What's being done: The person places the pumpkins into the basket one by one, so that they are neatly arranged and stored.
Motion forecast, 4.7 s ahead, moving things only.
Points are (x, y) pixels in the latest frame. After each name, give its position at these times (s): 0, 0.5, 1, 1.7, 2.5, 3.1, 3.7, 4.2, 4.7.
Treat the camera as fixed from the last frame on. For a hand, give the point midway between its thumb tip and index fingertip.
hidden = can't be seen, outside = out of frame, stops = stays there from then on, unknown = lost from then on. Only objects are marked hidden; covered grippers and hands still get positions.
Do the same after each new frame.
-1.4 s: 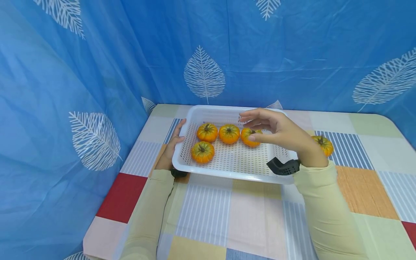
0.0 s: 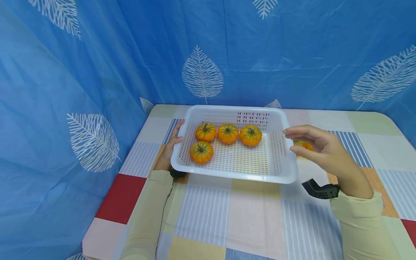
right hand: (291, 142) (302, 137) (316, 131) (329, 126) (330, 133) (326, 138) stops

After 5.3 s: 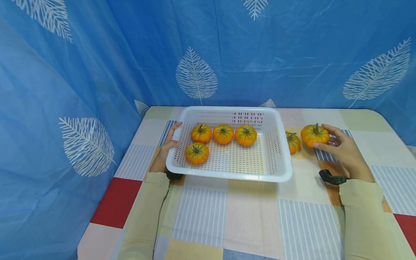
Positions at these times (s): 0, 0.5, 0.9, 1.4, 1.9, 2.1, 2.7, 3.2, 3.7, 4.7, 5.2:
small orange pumpkin: (315, 136) (315, 131) (312, 130) (306, 130) (297, 133) (293, 134) (282, 139) (272, 144) (258, 141) (235, 144) (228, 147)
right hand: (320, 132) (321, 128) (319, 127) (313, 127) (303, 131) (300, 132) (287, 139) (279, 144) (262, 140) (237, 142) (231, 144)

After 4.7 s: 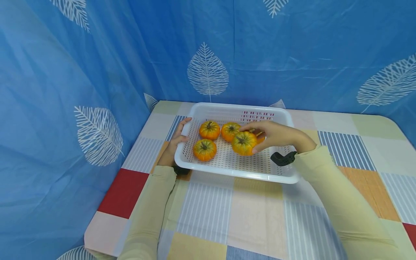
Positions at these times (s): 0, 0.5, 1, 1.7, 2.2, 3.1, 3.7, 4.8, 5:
small orange pumpkin: (244, 143) (237, 145) (233, 148) (231, 154) stops
right hand: (247, 141) (240, 143) (235, 145) (233, 151) (232, 150) (235, 147) (237, 137) (247, 120) (252, 120)

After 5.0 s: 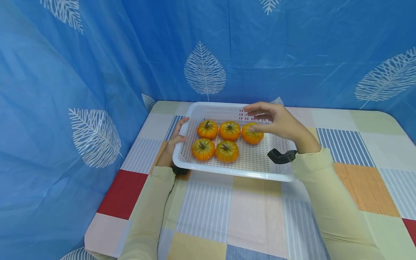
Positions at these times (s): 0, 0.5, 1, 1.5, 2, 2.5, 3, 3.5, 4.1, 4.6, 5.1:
small orange pumpkin: (302, 142) (302, 142) (302, 142) (302, 142) (302, 142) (302, 142) (302, 142) (303, 141) (303, 141) (304, 137) (310, 132)
right hand: (249, 119) (264, 124) (287, 130) (302, 128) (307, 126) (306, 130) (303, 135) (302, 139) (301, 141) (303, 137) (310, 129)

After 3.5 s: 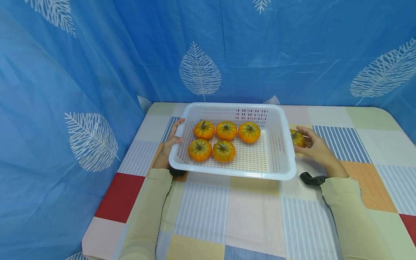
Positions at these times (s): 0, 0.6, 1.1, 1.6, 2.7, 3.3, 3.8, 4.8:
small orange pumpkin: (296, 139) (297, 140) (298, 136) (303, 131) (304, 124) (299, 128) (293, 134) (270, 141)
right hand: (298, 137) (297, 139) (299, 135) (306, 127) (311, 121) (304, 126) (297, 134) (275, 140)

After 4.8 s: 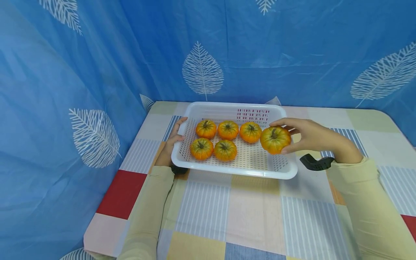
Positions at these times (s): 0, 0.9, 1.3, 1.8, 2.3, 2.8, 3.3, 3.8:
small orange pumpkin: (276, 139) (259, 138) (254, 140) (250, 144) (249, 150) stops
right hand: (277, 139) (262, 137) (256, 139) (252, 143) (251, 150) stops

